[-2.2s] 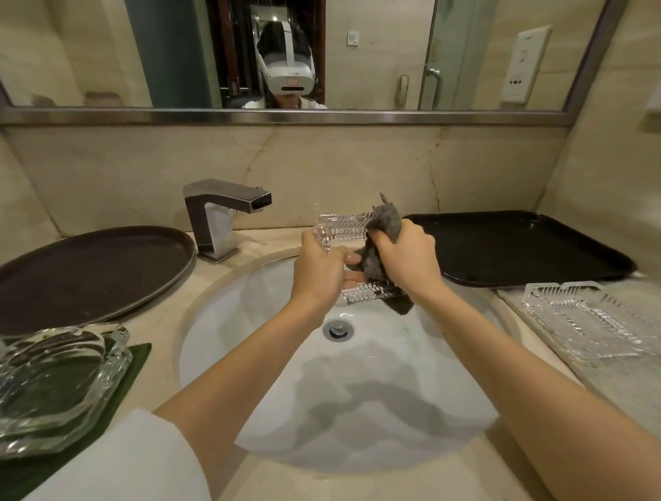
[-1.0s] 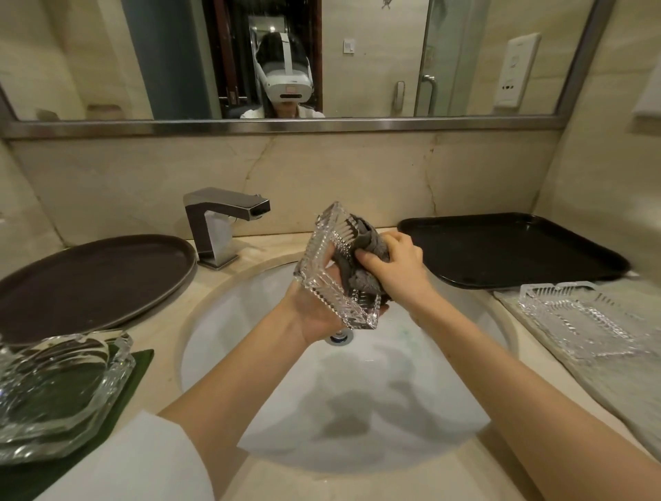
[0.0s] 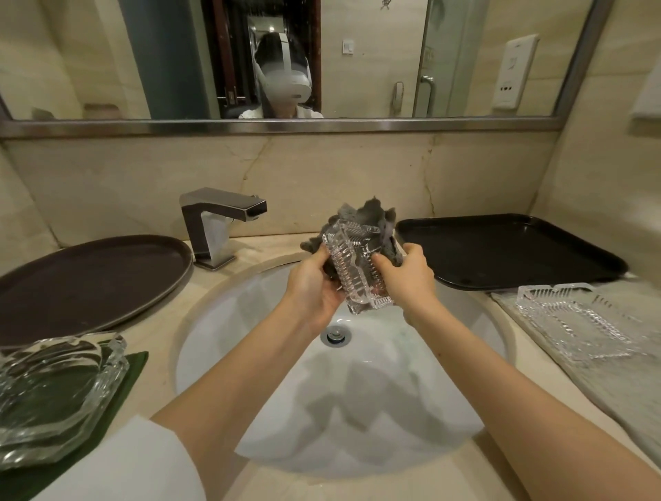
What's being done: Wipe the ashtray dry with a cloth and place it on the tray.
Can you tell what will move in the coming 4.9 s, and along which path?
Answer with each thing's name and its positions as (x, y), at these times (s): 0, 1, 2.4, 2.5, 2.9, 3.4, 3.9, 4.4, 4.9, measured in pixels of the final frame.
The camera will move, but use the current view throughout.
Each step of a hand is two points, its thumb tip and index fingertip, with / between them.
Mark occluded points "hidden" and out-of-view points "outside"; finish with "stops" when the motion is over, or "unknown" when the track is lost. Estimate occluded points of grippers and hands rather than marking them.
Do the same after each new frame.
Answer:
square ribbed glass ashtray: (358, 262) (347, 264) (347, 259) (340, 258) (340, 259) (358, 300) (356, 296) (351, 270) (338, 248)
dark gray cloth: (364, 227) (356, 264) (389, 250) (388, 246) (355, 224) (351, 254) (353, 252) (376, 249) (374, 258)
left hand: (333, 243)/(353, 244) (333, 245)/(331, 259) (329, 248)/(330, 249) (318, 247)/(320, 247) (321, 247)/(324, 242) (337, 268)/(345, 275) (335, 261)/(343, 268) (328, 244)/(335, 255) (328, 243)/(324, 242)
right hand: (374, 250)/(399, 241) (361, 253)/(351, 250) (378, 232)/(374, 244) (375, 232)/(377, 249) (363, 240)/(364, 203) (348, 258)/(348, 240) (356, 252)/(360, 249) (367, 242)/(370, 238) (372, 253)/(375, 239)

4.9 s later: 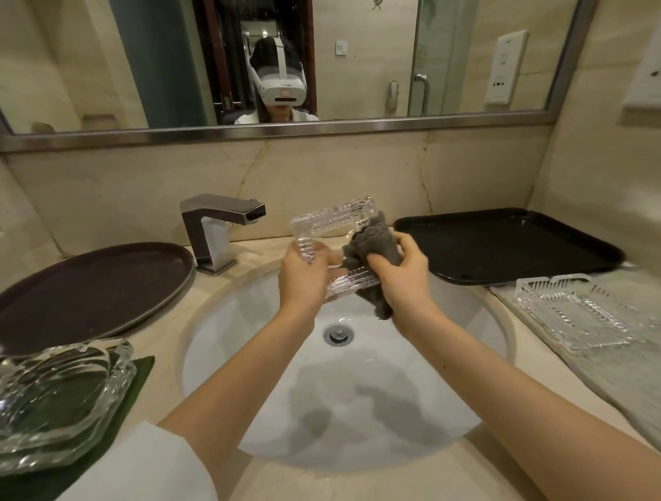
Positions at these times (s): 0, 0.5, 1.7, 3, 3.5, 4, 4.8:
square ribbed glass ashtray: (337, 248) (355, 289) (363, 284) (356, 265) (366, 263) (413, 214) (435, 222)
dark gray cloth: (372, 256) (371, 253) (387, 240) (346, 260) (378, 261) (461, 259) (485, 233)
left hand: (327, 243)/(323, 242) (344, 249)/(341, 246) (349, 263)/(352, 265) (336, 239)/(349, 249) (346, 231)/(354, 242) (384, 197)/(390, 207) (438, 231)/(421, 234)
right hand: (370, 252)/(373, 237) (363, 259)/(364, 234) (378, 241)/(400, 251) (356, 274)/(342, 243) (390, 276)/(388, 276) (427, 222)/(434, 231) (448, 218)/(455, 223)

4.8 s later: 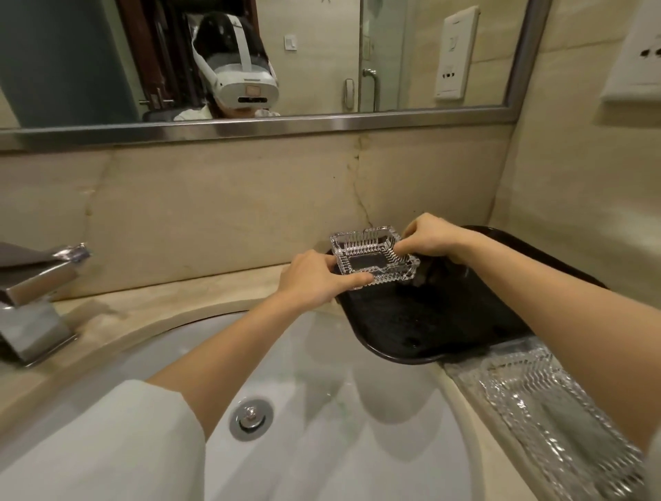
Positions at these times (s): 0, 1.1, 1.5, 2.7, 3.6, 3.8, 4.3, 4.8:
square ribbed glass ashtray: (563, 418) (563, 418) (582, 427) (171, 401) (168, 403) (161, 411) (153, 432) (154, 448)
dark gray cloth: (439, 269) (600, 303) outside (280, 418) (182, 384) (130, 422) (147, 472) (154, 460)
left hand: (375, 273)/(357, 273) (445, 319)/(442, 336) (549, 415)/(509, 413) (62, 389)/(51, 368) (161, 367)/(171, 369) (122, 342)/(160, 378) (112, 347)/(135, 375) (135, 361)/(156, 397)
right hand: (391, 250)/(402, 254) (527, 263)/(544, 267) (613, 418)/(623, 406) (229, 404)/(242, 350) (169, 415)/(183, 381) (116, 438)/(100, 386) (191, 466)/(123, 440) (184, 486)/(142, 453)

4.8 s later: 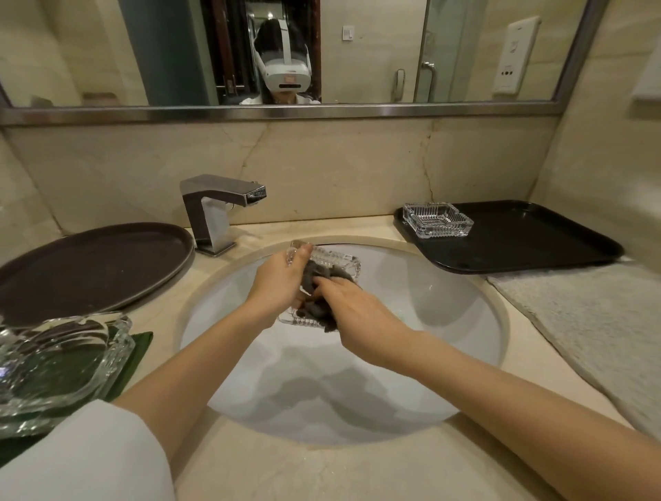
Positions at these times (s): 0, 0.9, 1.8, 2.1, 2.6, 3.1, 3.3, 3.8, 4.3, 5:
square ribbed glass ashtray: (321, 285) (325, 291) (325, 302) (314, 271) (311, 269) (311, 271) (306, 265) (325, 271) (362, 258) (322, 260)
dark gray cloth: (321, 291) (354, 289) (331, 275) (337, 269) (335, 276) (343, 264) (342, 270) (359, 256) (389, 275) (417, 180)
left hand: (311, 239)/(314, 266) (321, 244)/(320, 254) (306, 278)/(324, 268) (291, 251)/(294, 235) (288, 255)/(290, 248) (299, 259)/(309, 260) (292, 265)/(300, 263) (315, 263)/(321, 265) (366, 299)/(351, 282) (329, 240)/(331, 232)
right hand: (337, 306)/(314, 288) (355, 300)/(356, 303) (318, 264)/(344, 252) (338, 267)/(345, 258) (335, 277)/(331, 274) (329, 238)/(318, 253) (350, 235)/(314, 255) (343, 214)/(325, 232) (389, 256)/(382, 257) (416, 157)/(408, 153)

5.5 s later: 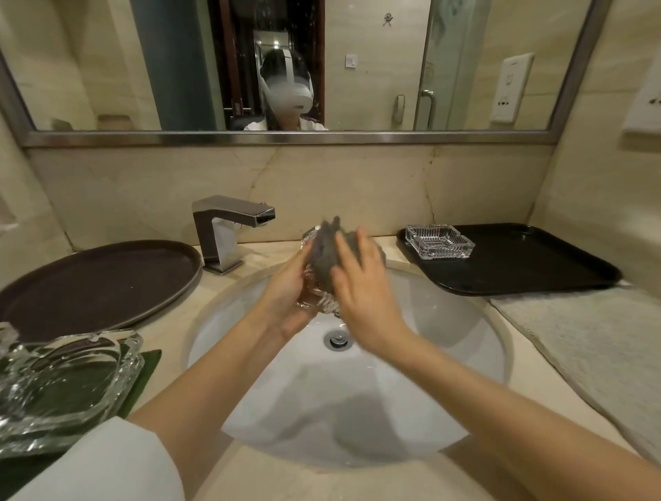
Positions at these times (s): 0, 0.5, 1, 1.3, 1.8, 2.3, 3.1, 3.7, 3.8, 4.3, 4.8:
square ribbed glass ashtray: (325, 271) (340, 274) (347, 260) (346, 299) (341, 273) (336, 269) (340, 307) (354, 307) (350, 304) (335, 288) (413, 245)
dark gray cloth: (330, 253) (370, 276) (386, 268) (377, 277) (375, 291) (369, 289) (334, 311) (344, 289) (354, 287) (382, 332) (472, 274)
left hand: (318, 241)/(347, 242) (308, 238)/(345, 251) (319, 253)/(335, 253) (346, 256)/(339, 276) (324, 232)/(317, 263) (316, 229)/(319, 265) (328, 258)/(340, 278) (332, 258)/(354, 276) (332, 258)/(345, 270) (313, 252)/(317, 254) (389, 231)/(390, 231)
right hand: (332, 262)/(335, 228) (373, 239)/(350, 253) (383, 228)/(366, 235) (361, 242)/(355, 253) (376, 238)/(348, 262) (358, 258)/(343, 258) (328, 311)/(319, 296) (356, 292)/(359, 304) (364, 295)/(370, 309) (359, 314)/(364, 320) (433, 241)/(450, 253)

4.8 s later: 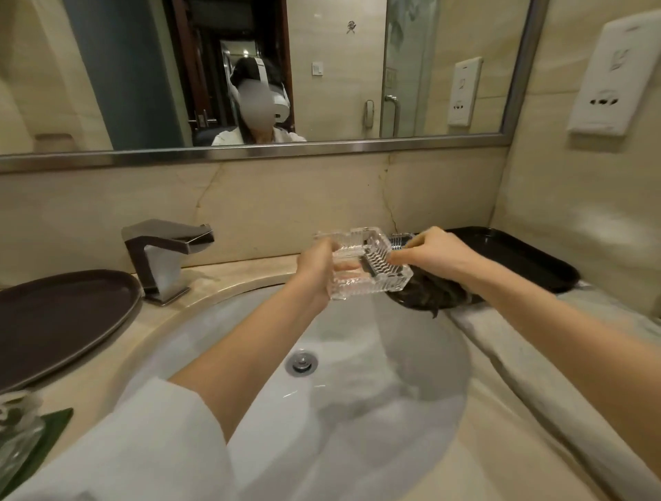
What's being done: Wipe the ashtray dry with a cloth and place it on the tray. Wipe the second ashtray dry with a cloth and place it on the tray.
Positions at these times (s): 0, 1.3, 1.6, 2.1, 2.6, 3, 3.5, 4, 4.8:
square ribbed glass ashtray: (364, 262) (401, 239) stops
dark gray cloth: (426, 290) (456, 248) (456, 251) (454, 228) (350, 267) (89, 395) (96, 441) (121, 397) (279, 321)
smooth octagonal glass ashtray: (14, 426) (14, 426) (14, 426) (14, 426) (14, 426) (14, 426) outside (1, 380) (211, 297)
left hand: (337, 249)/(340, 248) (377, 234)/(373, 239) (381, 229)/(372, 239) (368, 217)/(372, 228) (312, 249)/(314, 244) (29, 363)/(50, 330) outside/(12, 388) (10, 326)/(17, 327) (191, 300)/(195, 279)
right hand: (383, 257)/(404, 268) (415, 233)/(431, 236) (414, 233)/(430, 233) (432, 199)/(441, 210) (324, 211)/(334, 238) (84, 370)/(61, 373) outside/(49, 423) (39, 361)/(66, 382) (243, 297)/(250, 290)

